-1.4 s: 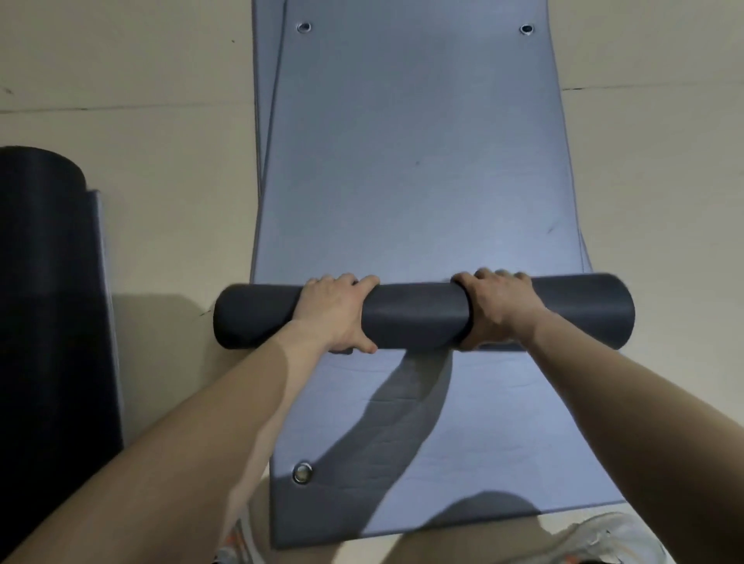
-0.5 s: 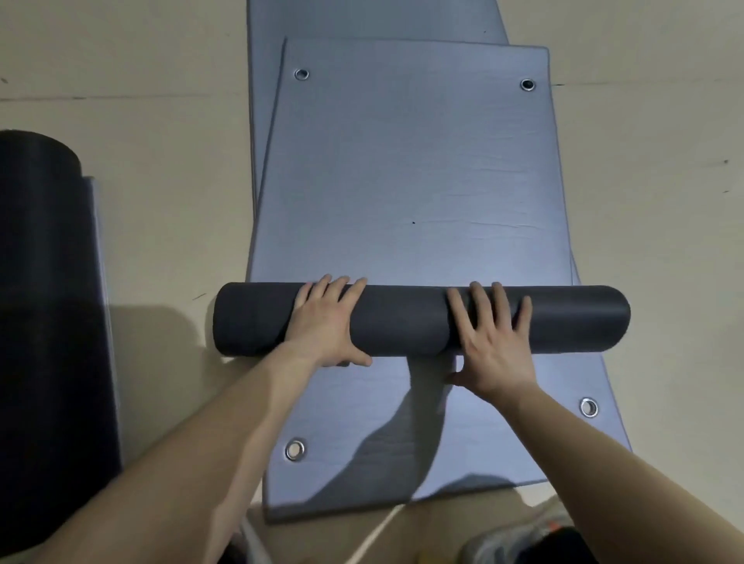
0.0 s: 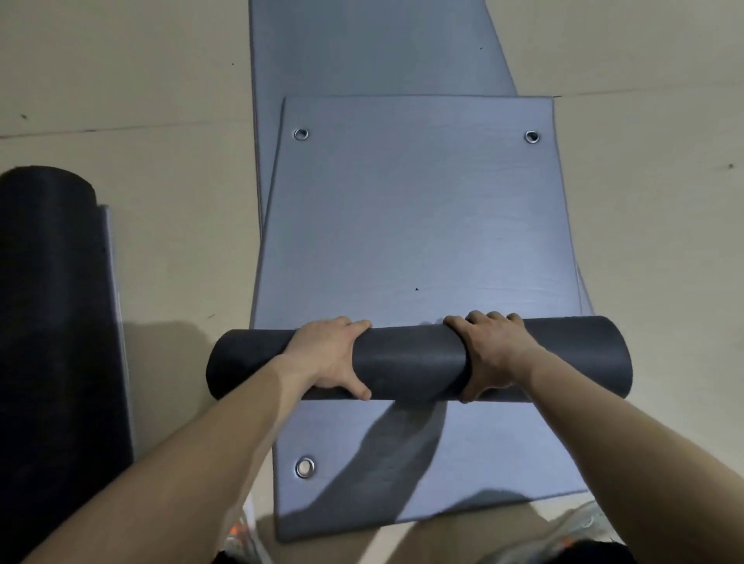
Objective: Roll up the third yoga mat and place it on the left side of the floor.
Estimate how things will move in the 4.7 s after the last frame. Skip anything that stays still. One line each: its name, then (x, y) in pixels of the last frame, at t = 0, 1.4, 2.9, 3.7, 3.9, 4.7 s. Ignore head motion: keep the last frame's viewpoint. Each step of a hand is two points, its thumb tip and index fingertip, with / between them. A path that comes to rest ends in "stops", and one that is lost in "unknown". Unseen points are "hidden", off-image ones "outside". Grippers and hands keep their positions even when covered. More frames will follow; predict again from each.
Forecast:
black and grey yoga mat: (416, 343) (417, 376) (419, 354) (379, 302) (311, 324) (138, 309)
left hand: (372, 399)/(368, 327) (372, 450)/(370, 360) (381, 378)/(365, 307) (324, 299)/(271, 272) (297, 326)/(227, 317) (92, 349)/(73, 326)
right hand: (457, 399)/(443, 322) (446, 452)/(451, 355) (442, 427)/(454, 319) (384, 343)/(396, 279) (309, 365)/(328, 297) (86, 376)/(119, 309)

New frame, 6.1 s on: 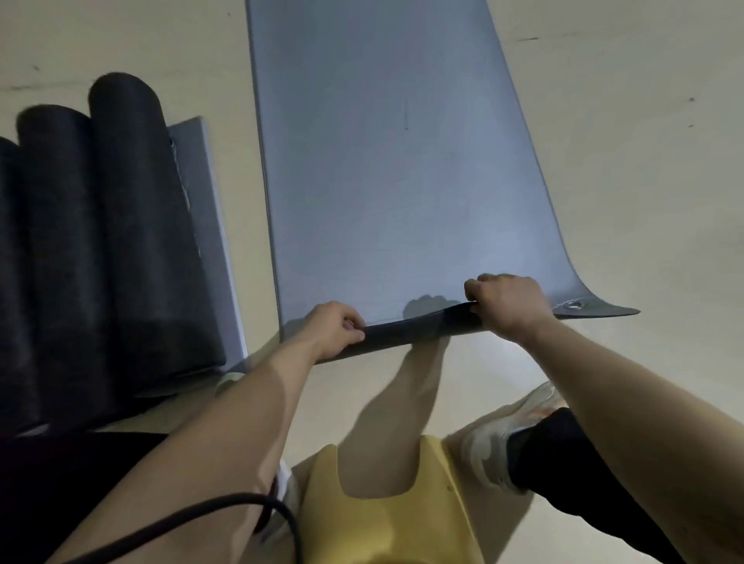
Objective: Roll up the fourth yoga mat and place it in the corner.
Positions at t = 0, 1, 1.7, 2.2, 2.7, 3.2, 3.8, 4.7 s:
black and grey yoga mat: (407, 174) (403, 181) (417, 213) (394, 238) (398, 226) (395, 207) (397, 255) (403, 238)
left hand: (363, 337)/(365, 329) (362, 278)/(349, 280) (384, 281)/(375, 236) (352, 293)/(352, 268) (376, 282)/(353, 228) (350, 242)/(348, 189) (346, 298)/(359, 266) (353, 269)/(357, 218)
right hand: (476, 302)/(480, 299) (452, 277)/(469, 276) (444, 257)/(458, 229) (440, 299)/(424, 274) (440, 237)/(445, 221) (430, 239)/(424, 185) (423, 325)/(427, 250) (428, 270)/(417, 219)

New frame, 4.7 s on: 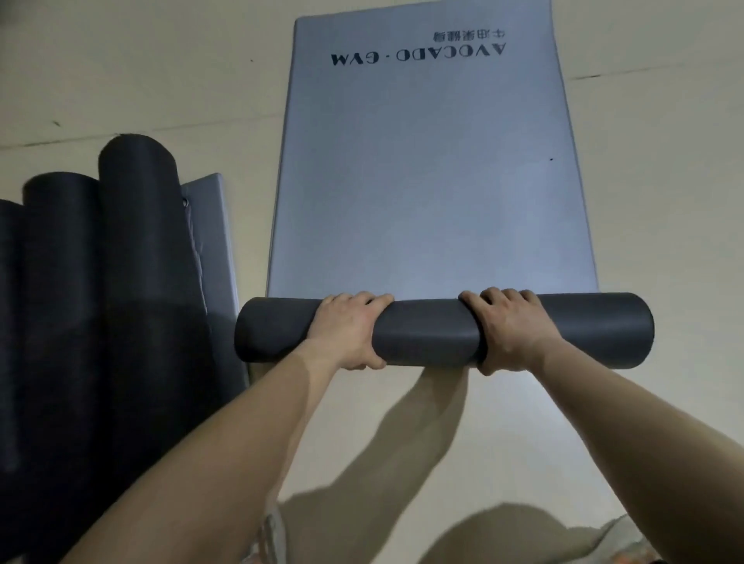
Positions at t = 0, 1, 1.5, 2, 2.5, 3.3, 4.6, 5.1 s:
black and grey yoga mat: (436, 297) (440, 286) (441, 368) (447, 307) (446, 384) (453, 292) (467, 280) (459, 279)
left hand: (385, 367)/(389, 299) (398, 354)/(389, 272) (392, 440)/(396, 357) (389, 349)/(368, 266) (381, 441)/(387, 352) (393, 330)/(387, 251) (338, 273)/(302, 230) (335, 260)/(277, 261)
right hand: (476, 369)/(461, 301) (481, 351)/(472, 279) (481, 476)/(484, 373) (481, 386)/(481, 299) (477, 457)/(481, 358) (468, 335)/(470, 265) (579, 290)/(634, 251) (610, 282)/(706, 275)

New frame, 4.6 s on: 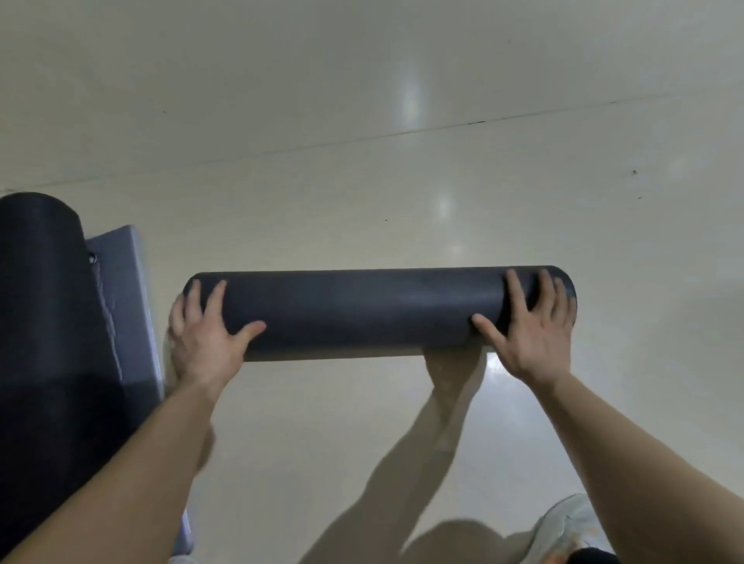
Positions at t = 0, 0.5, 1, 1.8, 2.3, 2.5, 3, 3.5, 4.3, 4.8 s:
black and grey yoga mat: (381, 312) (371, 310) (376, 315) (328, 382) (333, 398) (338, 390) (724, 219) outside outside outside
left hand: (258, 319)/(216, 280) (251, 307)/(194, 313) (252, 316)/(185, 311) (303, 373)/(305, 390) (316, 358)/(307, 377) (325, 340)/(312, 356) unknown
right hand: (476, 311)/(516, 272) (499, 301)/(573, 286) (455, 343)/(533, 291) (306, 405)/(335, 361) (327, 372)/(338, 385) (338, 349)/(345, 385) unknown

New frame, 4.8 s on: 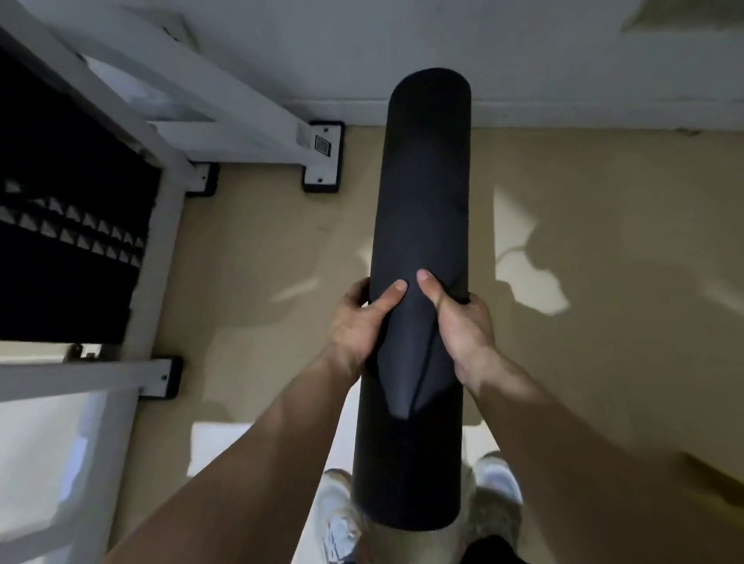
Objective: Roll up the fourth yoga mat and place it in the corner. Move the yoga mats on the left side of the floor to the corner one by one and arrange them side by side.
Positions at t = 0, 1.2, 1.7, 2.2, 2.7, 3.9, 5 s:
black and grey yoga mat: (416, 297) (349, 230) stops
left hand: (406, 286)/(391, 283) (335, 274)/(300, 259) (502, 453)/(418, 342) unknown
right hand: (416, 273)/(427, 294) (358, 232)/(404, 235) (621, 464)/(656, 390) unknown

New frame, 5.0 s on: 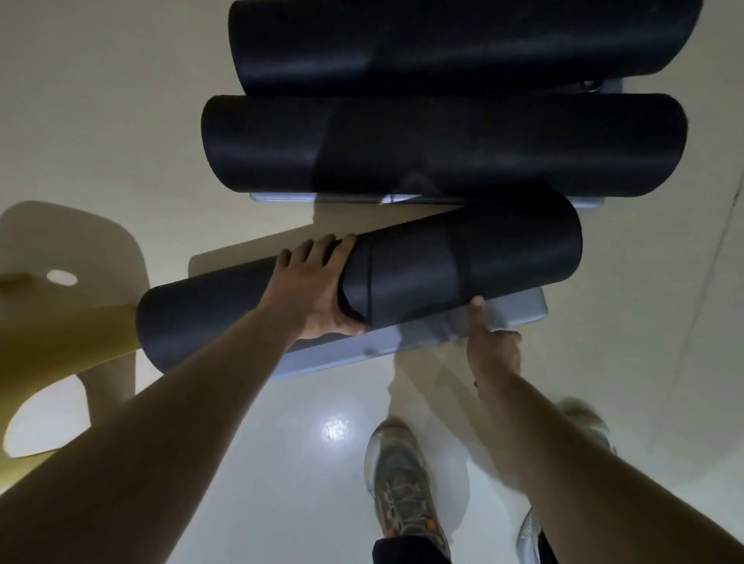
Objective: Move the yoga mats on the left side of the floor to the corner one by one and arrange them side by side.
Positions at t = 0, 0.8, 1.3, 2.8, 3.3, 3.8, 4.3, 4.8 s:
black and grey yoga mat: (372, 283) (341, 349) (78, 563) outside outside outside stops
left hand: (370, 330)/(350, 235) (332, 401)/(302, 323) outside outside outside outside outside outside
right hand: (476, 294)/(501, 333) (333, 365)/(396, 327) outside outside outside outside outside unknown

